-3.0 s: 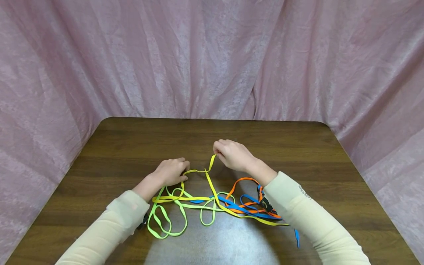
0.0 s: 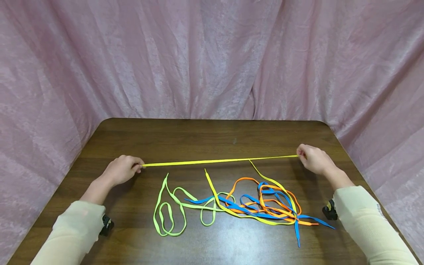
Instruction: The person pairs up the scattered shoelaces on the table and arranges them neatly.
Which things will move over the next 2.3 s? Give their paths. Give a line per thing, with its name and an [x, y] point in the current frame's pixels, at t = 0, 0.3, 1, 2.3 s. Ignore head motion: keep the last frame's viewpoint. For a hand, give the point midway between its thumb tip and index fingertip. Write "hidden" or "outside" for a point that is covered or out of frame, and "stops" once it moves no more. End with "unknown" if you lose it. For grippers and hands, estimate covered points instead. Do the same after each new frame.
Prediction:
yellow shoelace: [220, 160] [220, 160] [223, 157] [222, 143]
left hand: [141, 166] [139, 163] [139, 158] [141, 141]
right hand: [297, 155] [298, 155] [303, 155] [296, 143]

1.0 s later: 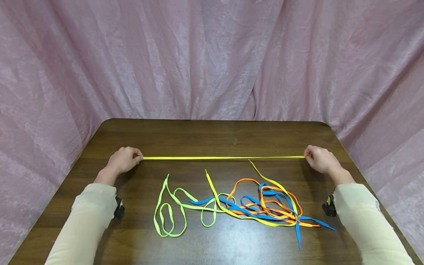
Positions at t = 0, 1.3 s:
yellow shoelace: [223, 158] [222, 144]
left hand: [140, 158] [142, 141]
right hand: [304, 156] [297, 144]

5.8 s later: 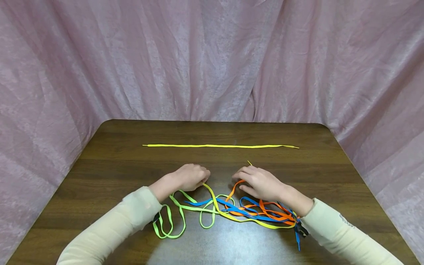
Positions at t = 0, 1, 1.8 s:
yellow shoelace: [269, 226] [264, 223] [253, 209]
left hand: [200, 182] [196, 173] [190, 170]
right hand: [234, 183] [220, 195] [229, 191]

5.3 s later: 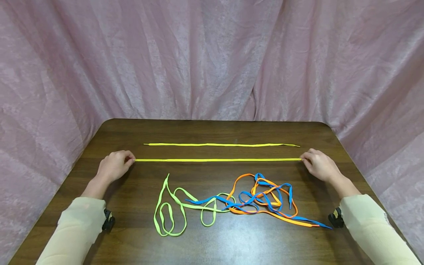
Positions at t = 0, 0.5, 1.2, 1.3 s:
yellow shoelace: [219, 160] [220, 156] [221, 150] [221, 150]
left hand: [132, 160] [136, 155] [137, 150] [137, 149]
right hand: [299, 160] [299, 156] [301, 150] [301, 150]

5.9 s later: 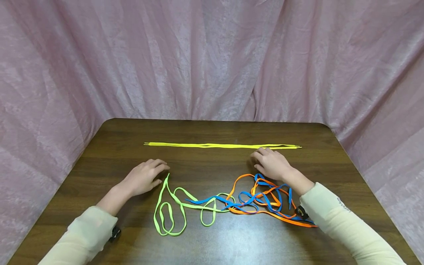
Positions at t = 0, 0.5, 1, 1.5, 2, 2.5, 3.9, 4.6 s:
neon green shoelace: [171, 217] [171, 217] [170, 218] [171, 218] [171, 220] [168, 221] [163, 213] [165, 206]
left hand: [164, 174] [162, 179] [154, 182] [152, 180] [142, 180] [134, 179] [118, 175] [111, 176]
right hand: [250, 161] [241, 167] [229, 173] [210, 185] [195, 198] [181, 214] [197, 179] [220, 172]

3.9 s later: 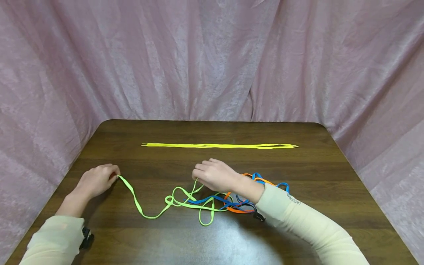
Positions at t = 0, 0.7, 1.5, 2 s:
neon green shoelace: [161, 213] [163, 206] [169, 192] [176, 169]
left hand: [116, 176] [109, 177] [99, 176] [99, 177]
right hand: [195, 179] [218, 171] [232, 172] [246, 166]

